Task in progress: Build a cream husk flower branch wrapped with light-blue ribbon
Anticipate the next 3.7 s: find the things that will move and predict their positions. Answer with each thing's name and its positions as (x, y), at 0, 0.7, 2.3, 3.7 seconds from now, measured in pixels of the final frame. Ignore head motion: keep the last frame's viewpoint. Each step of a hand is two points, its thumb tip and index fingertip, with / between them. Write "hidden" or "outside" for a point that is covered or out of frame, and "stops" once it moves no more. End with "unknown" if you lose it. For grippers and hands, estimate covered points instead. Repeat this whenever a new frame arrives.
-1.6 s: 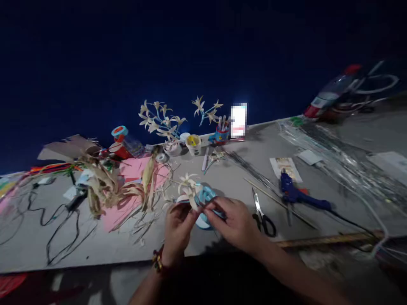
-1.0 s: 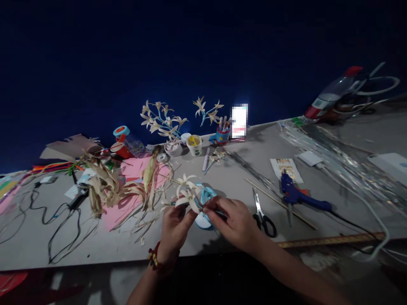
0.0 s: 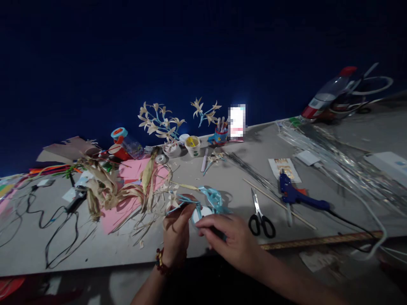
cream husk flower branch: (178, 203) (179, 202) (185, 203) (187, 199)
light-blue ribbon: (211, 202) (211, 208) (221, 216) (212, 213)
dark blue hot glue gun: (297, 195) (297, 195) (324, 168) (245, 230)
left hand: (193, 208)/(195, 205) (195, 200)/(196, 204) (202, 206)/(198, 207) (201, 203)/(200, 207)
right hand: (205, 229)/(195, 229) (208, 252)/(203, 255) (328, 177)/(314, 175) (244, 236)/(241, 227)

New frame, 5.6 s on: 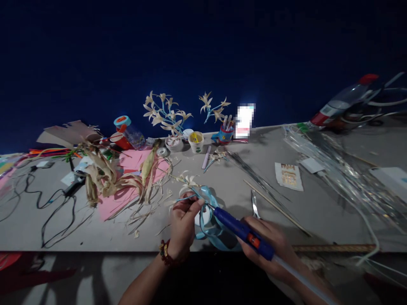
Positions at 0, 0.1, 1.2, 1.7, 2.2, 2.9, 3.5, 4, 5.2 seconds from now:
light-blue ribbon: (211, 217) (211, 218) (219, 225) (207, 214) (205, 207) (209, 221) (212, 221) (225, 230) (223, 227)
dark blue hot glue gun: (244, 232) (243, 232) (307, 203) stops
left hand: (201, 199)/(198, 202) (201, 198)/(197, 202) (202, 199)/(197, 198) (198, 196)/(196, 198) (199, 197)/(196, 203) (201, 202)/(196, 206) (205, 204)/(200, 208) (211, 210)/(205, 211) (211, 211)/(207, 213)
right hand: (241, 239)/(243, 237) (242, 239)/(244, 235) (309, 203)/(305, 198) (214, 227)/(208, 224) (208, 215)/(200, 215) (218, 218)/(208, 220) (221, 216)/(208, 218) (219, 214)/(221, 216) (217, 210)/(225, 212)

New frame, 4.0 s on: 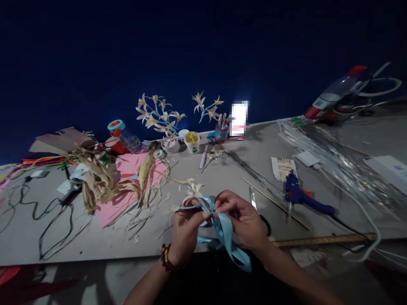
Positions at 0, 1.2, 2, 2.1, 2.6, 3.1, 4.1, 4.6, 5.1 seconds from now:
light-blue ribbon: (224, 230) (222, 228) (221, 229) (222, 230) (220, 230) (219, 231) (213, 228) (213, 228) (216, 228)
left hand: (210, 211)/(204, 212) (210, 212)/(206, 214) (211, 209)/(206, 210) (212, 211)/(206, 212) (212, 210)/(210, 211) (212, 211)/(207, 208) (207, 205)/(205, 200) (207, 207)/(212, 207) (208, 208)/(210, 208)
right hand: (217, 214)/(219, 217) (215, 210)/(224, 212) (214, 216)/(217, 214) (216, 216)/(218, 214) (216, 211)/(222, 211) (216, 213)/(224, 210) (216, 209)/(220, 211) (218, 211)/(219, 215) (218, 212)/(225, 215)

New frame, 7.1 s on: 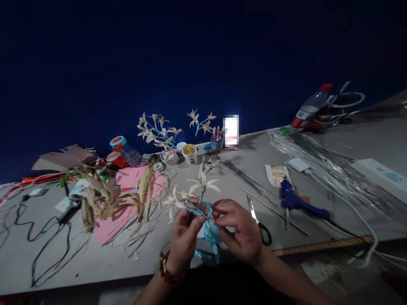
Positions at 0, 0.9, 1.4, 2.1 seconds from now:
cream husk flower branch: (192, 202) (183, 207) (176, 205) (160, 201)
light-blue ribbon: (211, 233) (209, 233) (205, 234) (197, 225)
left hand: (202, 216)/(203, 211) (195, 220)/(196, 221) (188, 217)/(190, 220) (170, 212)/(170, 208)
right hand: (217, 226)/(214, 227) (224, 216)/(224, 217) (238, 198)/(240, 208) (210, 222)/(206, 218)

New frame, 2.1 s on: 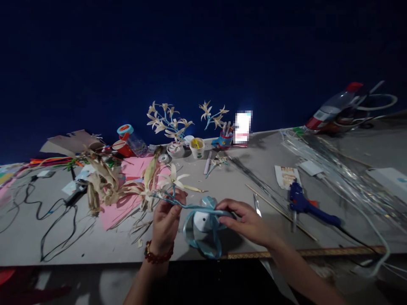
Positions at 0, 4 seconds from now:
cream husk flower branch: (169, 193) (178, 220)
light-blue ribbon: (206, 220) (207, 232)
left hand: (179, 204)/(179, 200) (201, 218)/(198, 216)
right hand: (219, 218)/(214, 214) (215, 223)/(213, 228)

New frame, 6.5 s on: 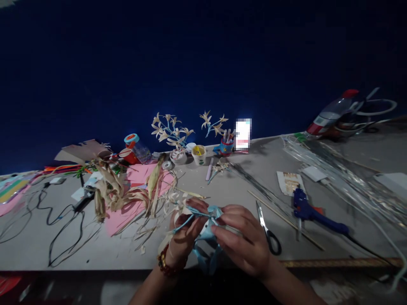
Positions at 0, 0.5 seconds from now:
right hand: (224, 233)/(211, 232) (268, 230)/(261, 225)

